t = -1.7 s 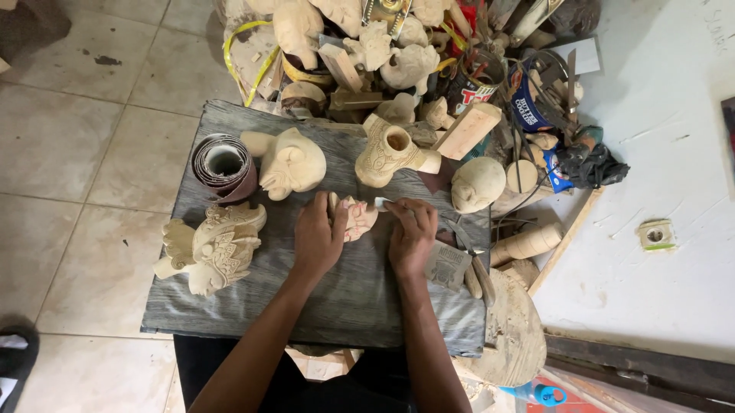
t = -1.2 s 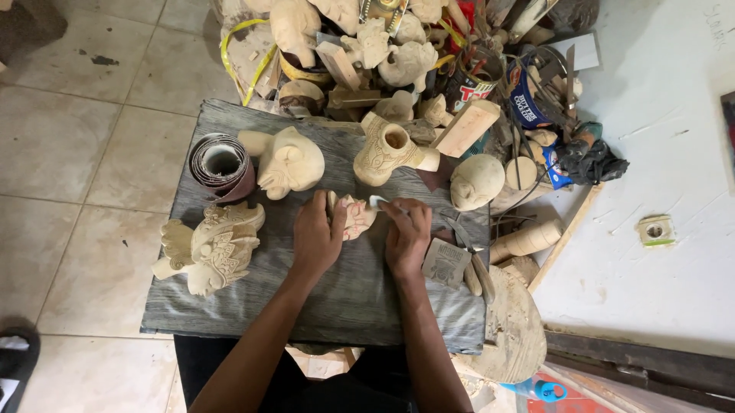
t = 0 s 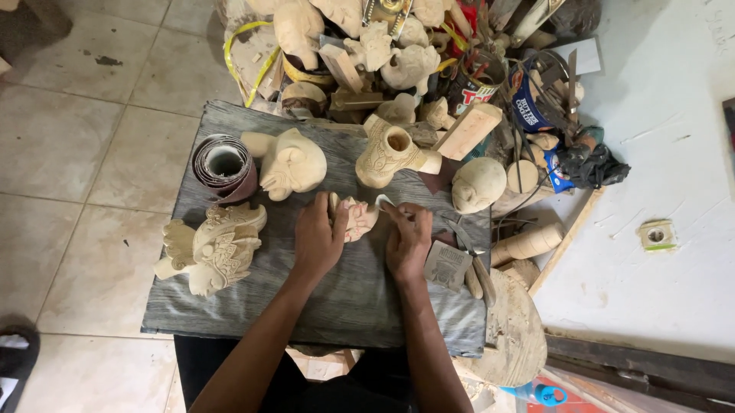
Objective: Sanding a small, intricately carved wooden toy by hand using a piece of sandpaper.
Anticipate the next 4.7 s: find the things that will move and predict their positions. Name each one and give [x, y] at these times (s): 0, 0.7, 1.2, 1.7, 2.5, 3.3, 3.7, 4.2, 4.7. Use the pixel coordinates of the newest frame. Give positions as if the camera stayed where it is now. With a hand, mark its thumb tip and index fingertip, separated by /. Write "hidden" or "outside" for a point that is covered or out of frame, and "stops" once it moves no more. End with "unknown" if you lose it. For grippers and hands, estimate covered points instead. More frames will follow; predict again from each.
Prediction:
right hand: [400, 218]/[381, 205] [391, 218]/[380, 205] [394, 215]/[385, 199] [384, 215]/[378, 206] [386, 215]/[380, 205] [387, 212]/[381, 202] [386, 214]/[379, 202] [375, 219]/[368, 206] [376, 218]/[370, 207]

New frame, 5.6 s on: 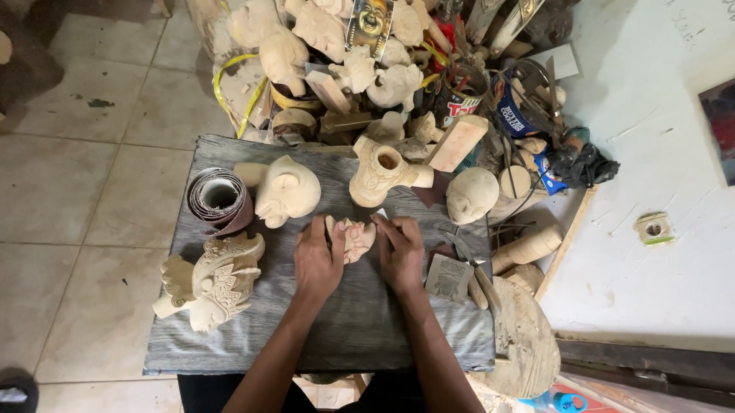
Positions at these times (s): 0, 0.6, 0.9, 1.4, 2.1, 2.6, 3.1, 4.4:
right hand: [382, 226]/[374, 216] [382, 237]/[373, 228] [383, 228]/[373, 218] [388, 232]/[380, 224] [379, 225]/[374, 216] [385, 233]/[381, 223] [384, 238]/[377, 230] [375, 239]/[369, 231]

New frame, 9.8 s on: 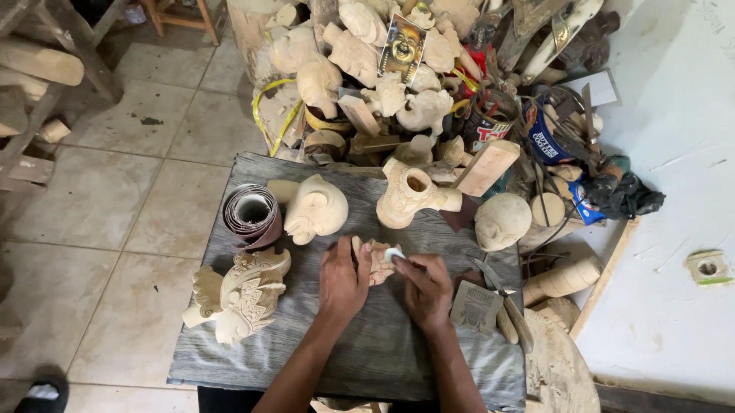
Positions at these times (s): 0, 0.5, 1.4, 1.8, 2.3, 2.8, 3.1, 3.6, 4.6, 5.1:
small folded piece of sandpaper: [394, 254] [390, 258] [387, 261] [384, 262] [397, 264] [405, 261] [392, 255] [408, 247] [397, 254] [390, 259]
right hand: [406, 263]/[396, 258] [397, 268]/[390, 261] [392, 272]/[386, 264] [389, 273]/[385, 266] [401, 275]/[398, 273] [412, 269]/[406, 268] [398, 269]/[392, 261] [411, 262]/[408, 252] [402, 267]/[396, 259] [399, 271]/[390, 263]

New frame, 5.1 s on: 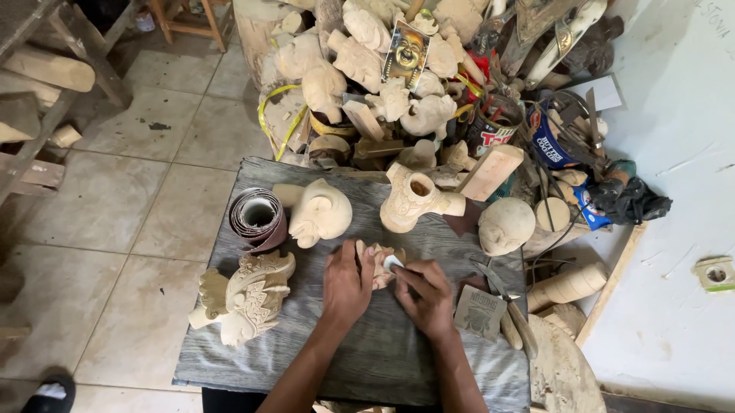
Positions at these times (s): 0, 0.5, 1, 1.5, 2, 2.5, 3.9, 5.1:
small folded piece of sandpaper: [393, 263] [402, 249] [410, 249] [401, 258] [385, 266] [390, 265] [397, 254] [386, 257]
right hand: [402, 275]/[393, 267] [421, 261]/[404, 253] [435, 260]/[415, 253] [428, 263]/[405, 257] [411, 264]/[389, 265] [418, 266]/[396, 265] [427, 257]/[403, 253] [407, 262]/[390, 257]

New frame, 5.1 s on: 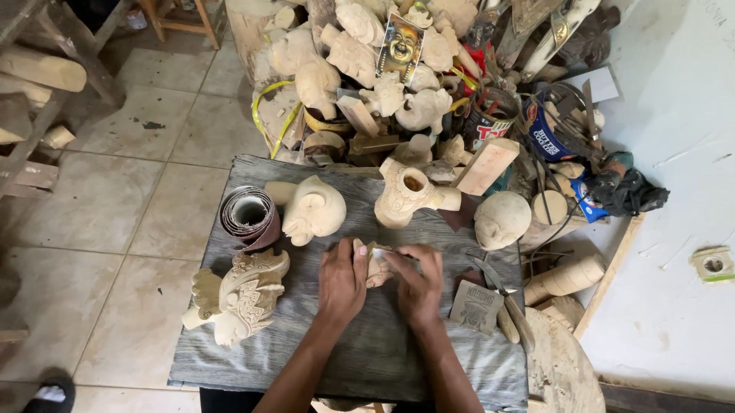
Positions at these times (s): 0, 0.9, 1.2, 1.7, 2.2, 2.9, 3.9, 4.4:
small folded piece of sandpaper: [380, 255] [372, 256] [394, 247] [376, 260] [392, 247] [403, 238] [405, 247] [378, 261]
right hand: [402, 259]/[384, 254] [397, 261]/[375, 257] [420, 256]/[398, 247] [396, 262]/[380, 258] [410, 260]/[394, 250] [410, 254]/[400, 238] [407, 261]/[401, 249] [400, 261]/[380, 260]

